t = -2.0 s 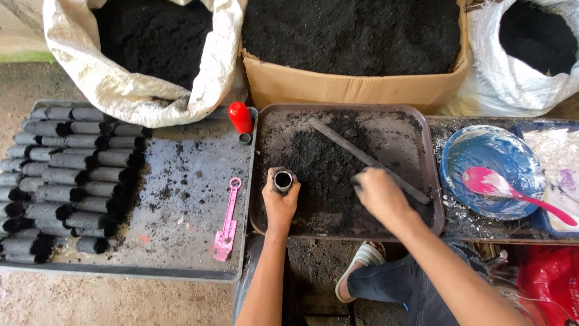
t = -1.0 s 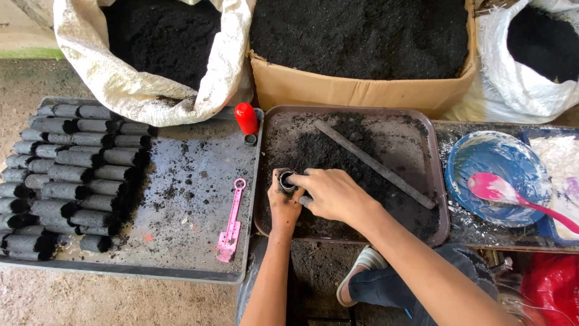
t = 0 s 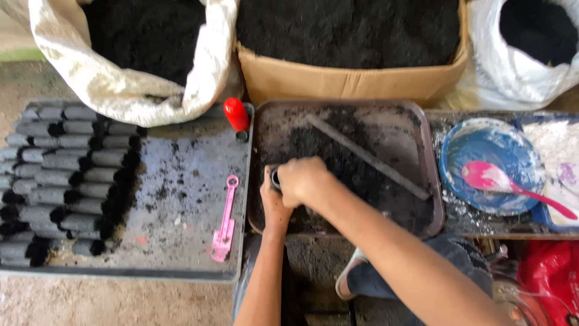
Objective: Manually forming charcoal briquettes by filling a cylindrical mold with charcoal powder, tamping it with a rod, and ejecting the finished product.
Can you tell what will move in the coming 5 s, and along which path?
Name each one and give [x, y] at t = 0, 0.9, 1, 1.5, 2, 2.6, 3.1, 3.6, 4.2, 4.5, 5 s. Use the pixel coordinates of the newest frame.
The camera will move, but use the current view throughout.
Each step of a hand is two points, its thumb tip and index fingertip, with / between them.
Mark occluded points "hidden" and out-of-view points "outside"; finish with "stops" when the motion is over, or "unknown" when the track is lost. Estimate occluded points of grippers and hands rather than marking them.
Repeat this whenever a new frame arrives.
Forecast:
right hand: [293, 196]/[292, 191] [342, 200]/[331, 181] [347, 194]/[337, 183] [328, 182]/[325, 176] [281, 187]/[277, 166] [300, 180]/[291, 165] [339, 200]/[330, 192] [321, 184]/[317, 181] [280, 189]/[278, 177] [298, 199]/[287, 188] [291, 194]/[291, 186]

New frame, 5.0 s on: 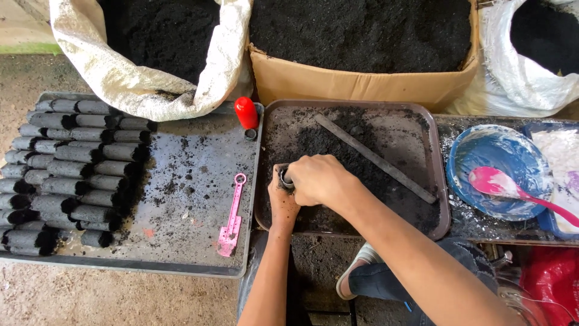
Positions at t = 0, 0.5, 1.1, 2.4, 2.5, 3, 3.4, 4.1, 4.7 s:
right hand: [299, 192]/[299, 185] [302, 191]/[306, 188] [298, 188]/[301, 186] [350, 207]/[348, 189] [360, 209]/[360, 190] [355, 214]/[357, 191] [355, 208]/[352, 203] [289, 186]/[289, 170] [301, 193]/[306, 190]

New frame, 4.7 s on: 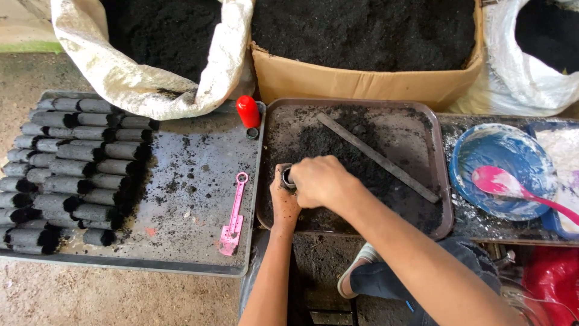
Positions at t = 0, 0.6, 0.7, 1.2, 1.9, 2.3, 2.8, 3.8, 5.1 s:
long dark tamping rod: [377, 158] [377, 158] [377, 158] [377, 158] [377, 158] [377, 158] [377, 158] [377, 158] [414, 95]
right hand: [303, 194]/[308, 191] [302, 192]/[307, 189] [303, 193]/[308, 193] [302, 195]/[305, 191] [302, 192]/[308, 195] [300, 197]/[301, 193] [305, 204]/[304, 193] [365, 168]/[370, 148] [408, 64]/[406, 107]

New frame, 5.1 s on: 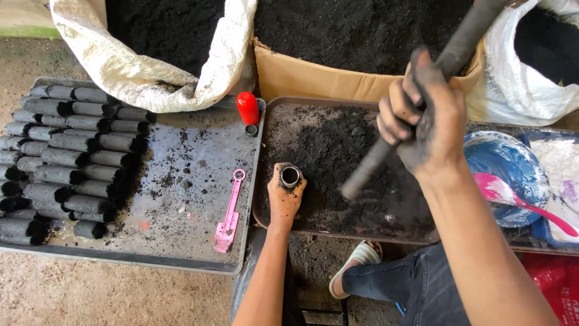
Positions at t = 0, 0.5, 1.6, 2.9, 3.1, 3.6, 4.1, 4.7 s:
long dark tamping rod: [425, 95] [364, 119] [313, 158] [301, 153] [300, 153] [308, 145] [274, 135] [313, 150]
left hand: [301, 177]/[294, 173] [299, 176]/[292, 169] [299, 171]/[293, 178] [284, 164]/[286, 173] [273, 165]/[277, 171] [271, 152]/[285, 158] [253, 144]/[275, 146] [305, 168]/[292, 180]
right hand: [421, 63]/[415, 107] [326, 105]/[338, 147] [281, 151]/[292, 182] [271, 147]/[295, 175] [271, 145]/[298, 173] [276, 143]/[293, 170] [252, 142]/[273, 162] [284, 145]/[293, 168]

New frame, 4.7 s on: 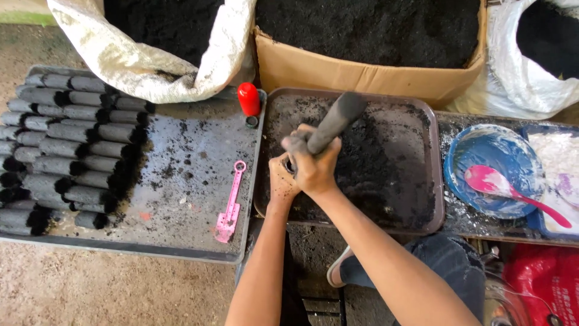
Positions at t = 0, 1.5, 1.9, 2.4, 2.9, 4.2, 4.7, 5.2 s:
long dark tamping rod: [317, 143] [323, 121] [308, 120] [302, 133] [306, 130] [306, 133] [299, 109] [294, 137]
left hand: [307, 160]/[294, 172] [305, 159]/[301, 167] [307, 156]/[305, 163] [294, 151]/[297, 161] [275, 145]/[287, 162] [293, 162]/[289, 174] [304, 155]/[300, 169] [303, 162]/[299, 175]
right hand: [288, 138]/[296, 161] [290, 124]/[307, 143] [277, 131]/[290, 138] [273, 135]/[284, 152] [277, 126]/[292, 151] [275, 141]/[297, 156] [270, 131]/[288, 139] [265, 135]/[279, 154]

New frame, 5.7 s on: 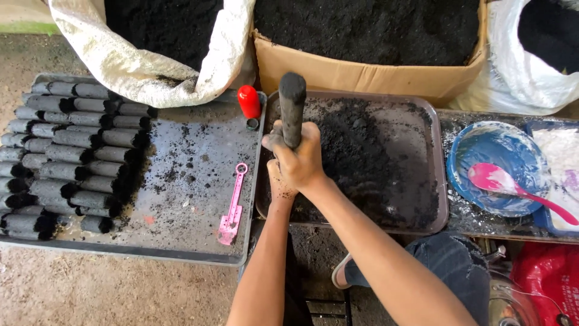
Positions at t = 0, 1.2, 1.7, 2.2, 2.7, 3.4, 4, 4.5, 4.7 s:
metal cylindrical mold: hidden [287, 167] [302, 174] [294, 186] [292, 174] [226, 179] [213, 180] [209, 187] [209, 188]
long dark tamping rod: [292, 133] [311, 137] [368, 167] [377, 249] [334, 256] [287, 245] [272, 240] [259, 234] [257, 235]
left hand: [280, 169]/[277, 177] [302, 164]/[298, 173] [318, 175]/[309, 168] [286, 186]/[302, 182] [287, 167]/[298, 173] [228, 171]/[231, 170] [210, 171]/[222, 180] [207, 176]/[218, 187] [206, 178]/[216, 186]
right hand: [265, 136]/[281, 155] [278, 142]/[290, 161] [322, 176]/[321, 181] [346, 253]/[342, 258] [349, 280]/[352, 242] [292, 259]/[301, 234] [269, 247]/[282, 227] [253, 240]/[258, 232] [254, 241]/[260, 223]

